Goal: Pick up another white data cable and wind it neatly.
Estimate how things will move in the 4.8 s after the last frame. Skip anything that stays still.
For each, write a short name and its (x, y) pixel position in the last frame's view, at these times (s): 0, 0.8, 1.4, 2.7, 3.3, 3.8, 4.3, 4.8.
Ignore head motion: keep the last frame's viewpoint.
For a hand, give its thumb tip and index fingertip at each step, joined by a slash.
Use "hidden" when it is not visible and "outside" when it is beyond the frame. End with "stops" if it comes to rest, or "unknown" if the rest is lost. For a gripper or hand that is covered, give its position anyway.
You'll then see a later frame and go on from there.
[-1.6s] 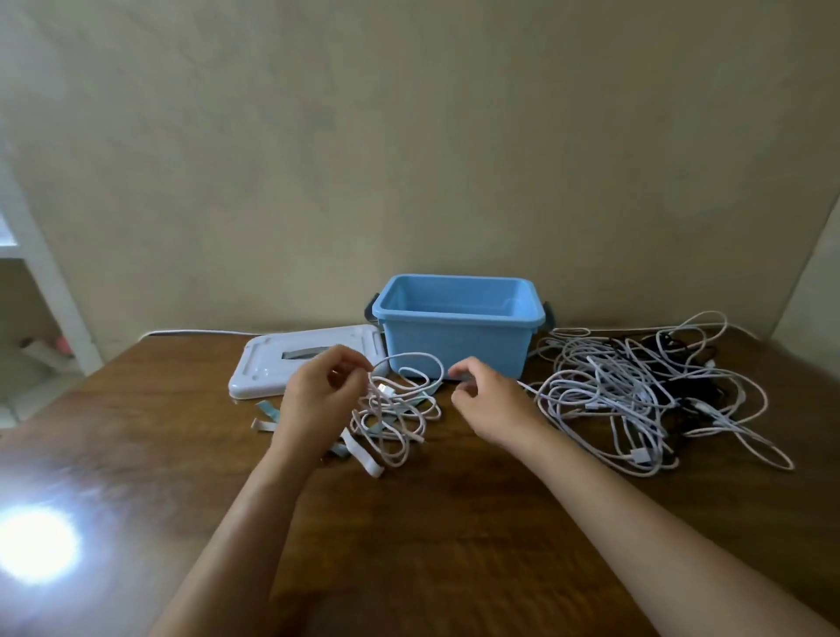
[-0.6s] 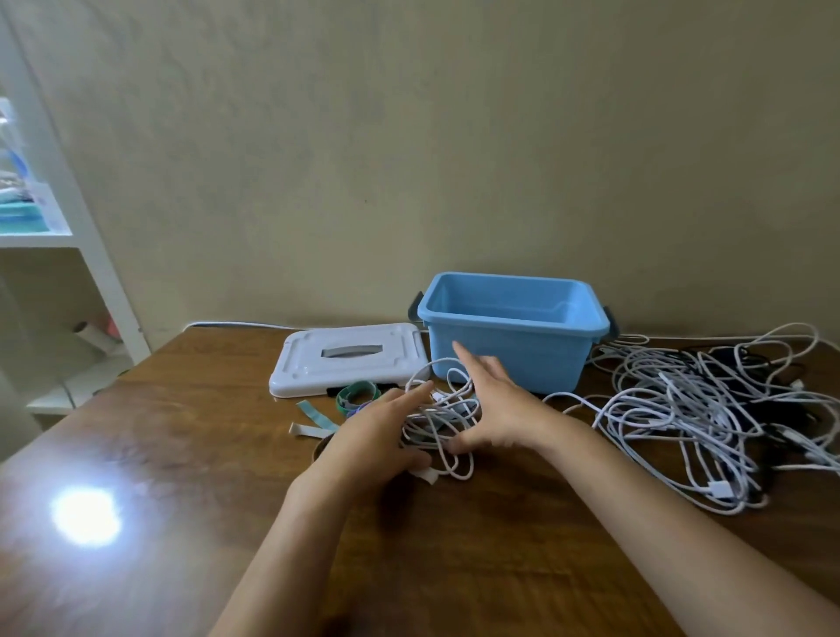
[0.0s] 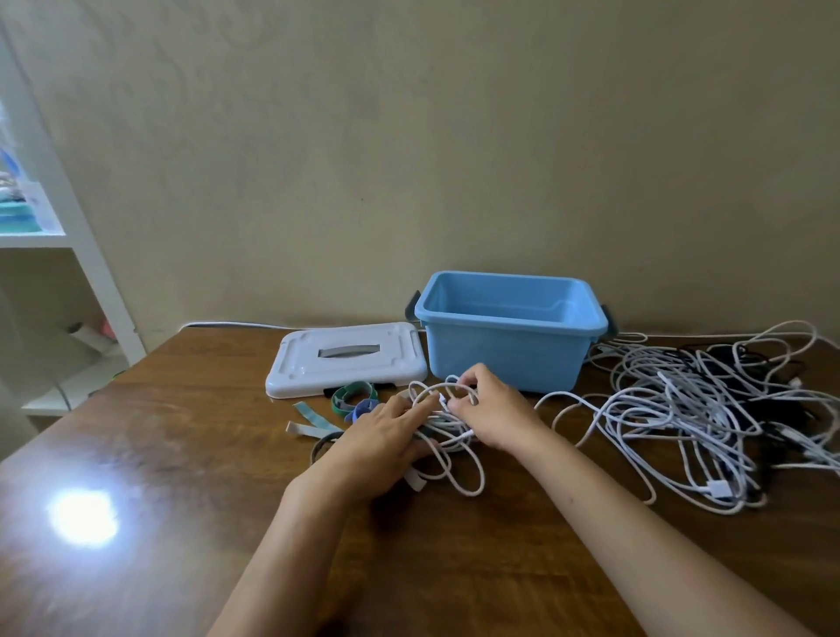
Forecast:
white data cable: (445, 426) (452, 428) (489, 422) (469, 445) (467, 455) (456, 494) (475, 480) (513, 495)
left hand: (435, 434)/(443, 383) (429, 427)/(454, 401) (505, 419)/(485, 357) (462, 377)/(465, 375) (397, 350)/(428, 370) (402, 335)/(432, 373) (437, 342)/(474, 370) (477, 369)/(487, 428)
right hand: (452, 394)/(458, 388) (474, 390)/(476, 385) (509, 411)/(503, 391) (478, 380)/(486, 330) (512, 454)/(511, 359) (441, 427)/(423, 415) (457, 421)/(457, 424) (467, 393)/(508, 391)

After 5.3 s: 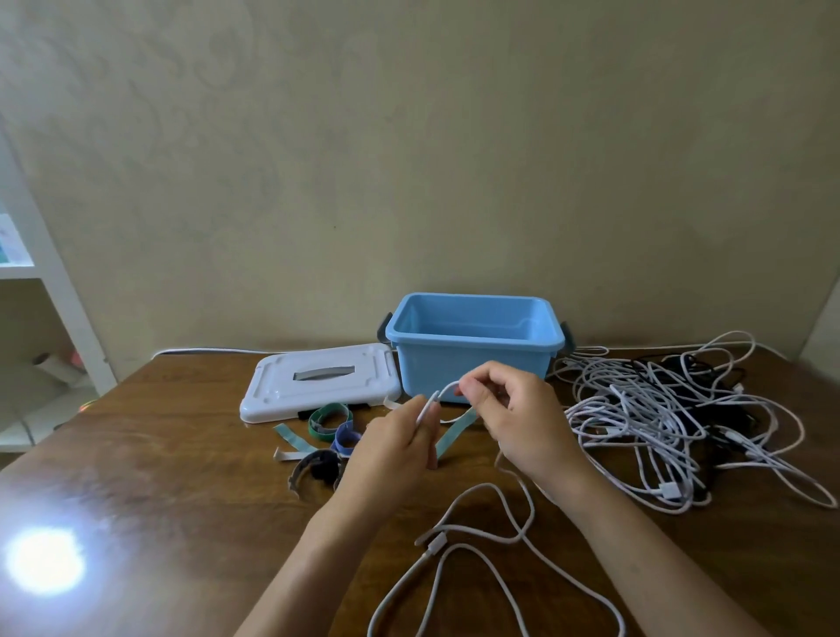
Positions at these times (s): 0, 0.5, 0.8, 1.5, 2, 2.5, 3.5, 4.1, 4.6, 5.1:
white data cable: (479, 506) (478, 511) (455, 524) (442, 536) (438, 536) (485, 519) (448, 530) (438, 541) (476, 515) (473, 506)
left hand: (436, 398)/(436, 440) (430, 376)/(431, 406) (399, 371)/(415, 407) (398, 383)/(409, 405) (401, 366)/(433, 404) (437, 398)/(434, 434) (432, 389)/(430, 412) (380, 354)/(420, 371) (421, 380)/(444, 412) (438, 399)/(433, 434)
right hand: (463, 378)/(456, 389) (454, 398)/(442, 405) (425, 424)/(423, 427) (401, 442)/(400, 441) (412, 464)/(418, 469) (468, 396)/(484, 406) (413, 438)/(408, 433) (400, 472)/(403, 509) (472, 394)/(469, 422) (488, 368)/(474, 392)

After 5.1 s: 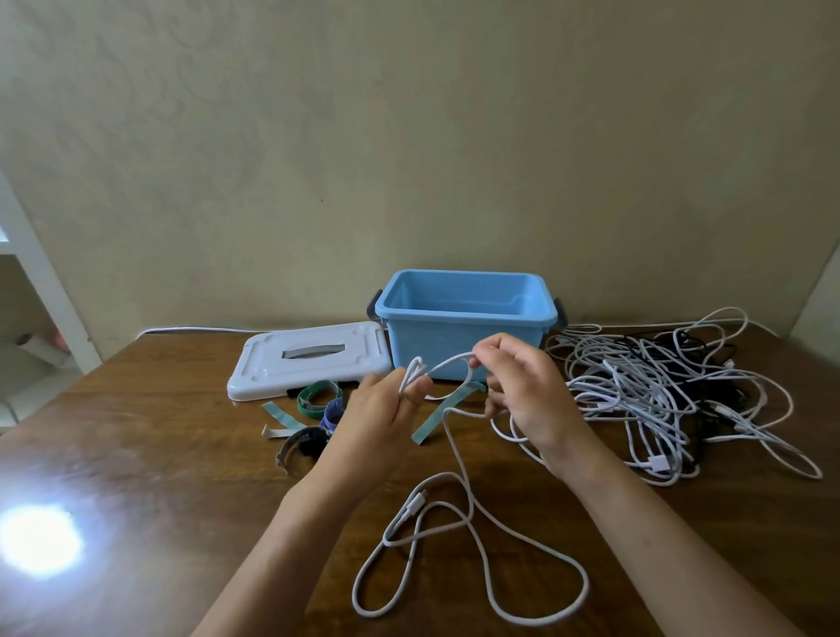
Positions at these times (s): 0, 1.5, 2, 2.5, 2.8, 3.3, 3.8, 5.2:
white data cable: (462, 479) (455, 487) (463, 469) (474, 449) (454, 431) (387, 415) (410, 392) (410, 376)
left hand: (427, 374)/(423, 409) (426, 360)/(449, 374) (436, 382)/(435, 430) (416, 366)/(407, 407) (416, 355)/(418, 390) (372, 337)/(391, 366) (412, 355)/(432, 387) (413, 355)/(423, 392)
right hand: (478, 342)/(464, 366) (435, 414)/(436, 420) (439, 398)/(476, 401) (476, 357)/(462, 383) (440, 380)/(424, 385) (398, 426)/(398, 462) (430, 429)/(443, 445) (431, 389)/(424, 409)

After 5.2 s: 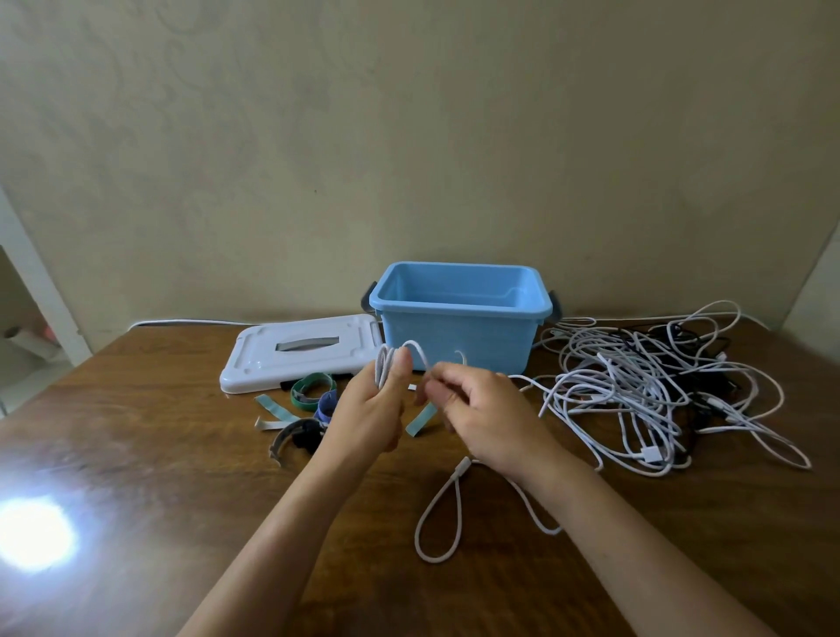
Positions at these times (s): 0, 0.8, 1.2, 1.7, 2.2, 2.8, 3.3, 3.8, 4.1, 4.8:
white data cable: (404, 368) (370, 388) (386, 364) (423, 385) (411, 373) (401, 368) (381, 349) (376, 336) (382, 336) (415, 366)
left hand: (407, 347)/(418, 383) (353, 319)/(387, 341) (401, 340)/(411, 364) (441, 389)/(431, 418) (429, 375)/(419, 397) (423, 354)/(422, 381) (399, 338)/(404, 365) (390, 319)/(411, 346) (395, 324)/(412, 358) (436, 371)/(431, 396)
right hand: (425, 380)/(418, 401) (370, 419)/(395, 472) (410, 440)/(428, 460) (443, 367)/(471, 401) (461, 349)/(466, 388) (409, 377)/(398, 391) (384, 429)/(388, 465) (385, 429)/(405, 464) (425, 422)/(431, 430) (432, 385)/(466, 394)

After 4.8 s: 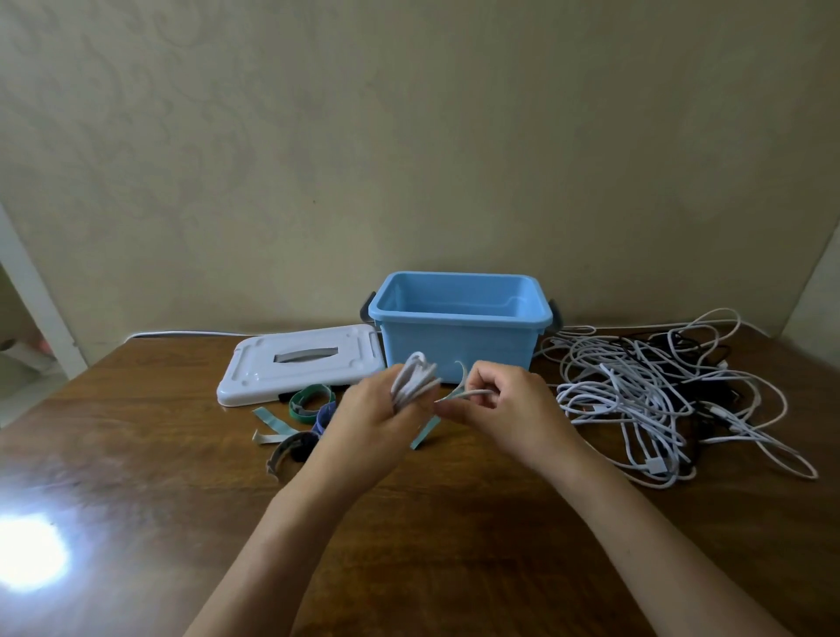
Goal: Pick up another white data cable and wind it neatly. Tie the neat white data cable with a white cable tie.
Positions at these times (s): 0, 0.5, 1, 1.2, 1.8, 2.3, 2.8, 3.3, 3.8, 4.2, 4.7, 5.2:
white data cable: (415, 378) (414, 385) (401, 379) (405, 380) (422, 401) (429, 418) (417, 410) (330, 384) (322, 381) (313, 370) (359, 380) (463, 385)
white cable tie: (459, 373) (459, 373) (459, 373) (459, 373) (459, 373) (459, 373) (459, 373) (385, 390) (376, 406) (393, 373) (449, 327) (453, 400)
left hand: (437, 383)/(431, 408) (440, 381)/(433, 421) (426, 371)/(421, 394) (454, 399)/(417, 391) (435, 416)/(416, 401) (438, 423)/(432, 400) (425, 430)/(405, 433) (351, 390)/(335, 408) (348, 384)/(329, 405) (335, 370)/(325, 396) (386, 386)/(374, 409) (467, 407)/(468, 413)
right hand: (432, 398)/(467, 407) (461, 360)/(447, 385) (446, 376)/(439, 369) (445, 381)/(440, 375) (440, 381)/(441, 387) (424, 389)/(434, 411) (433, 365)/(421, 391) (398, 387)/(402, 385) (387, 396)/(381, 395) (371, 321)/(373, 321) (444, 339)/(436, 340) (457, 397)/(455, 412)

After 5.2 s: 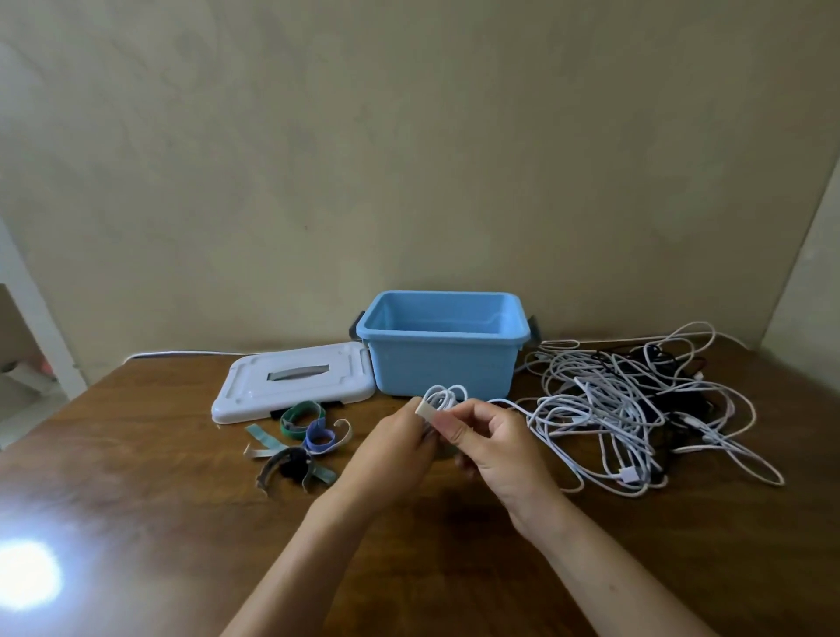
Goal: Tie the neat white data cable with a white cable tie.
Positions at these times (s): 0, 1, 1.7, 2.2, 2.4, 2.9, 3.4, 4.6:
white data cable: (444, 399) (445, 408) (456, 412) (473, 445) (478, 462) (481, 474) (475, 487) (448, 457)
white cable tie: (428, 414) (432, 435) (458, 470) (453, 459) (458, 464) (464, 443) (461, 437) (421, 421)
left hand: (446, 420)/(448, 426) (432, 402)/(449, 431) (432, 402)/(441, 446) (456, 424)/(455, 433) (463, 435)/(458, 451) (464, 449)/(456, 452) (468, 463)/(461, 460) (433, 426)/(436, 441)
right hand: (432, 411)/(432, 425) (430, 415)/(430, 440) (436, 439)/(437, 466) (478, 423)/(462, 422) (466, 423)/(462, 424) (463, 420)/(471, 376) (454, 426)/(459, 378) (432, 464)/(434, 442)

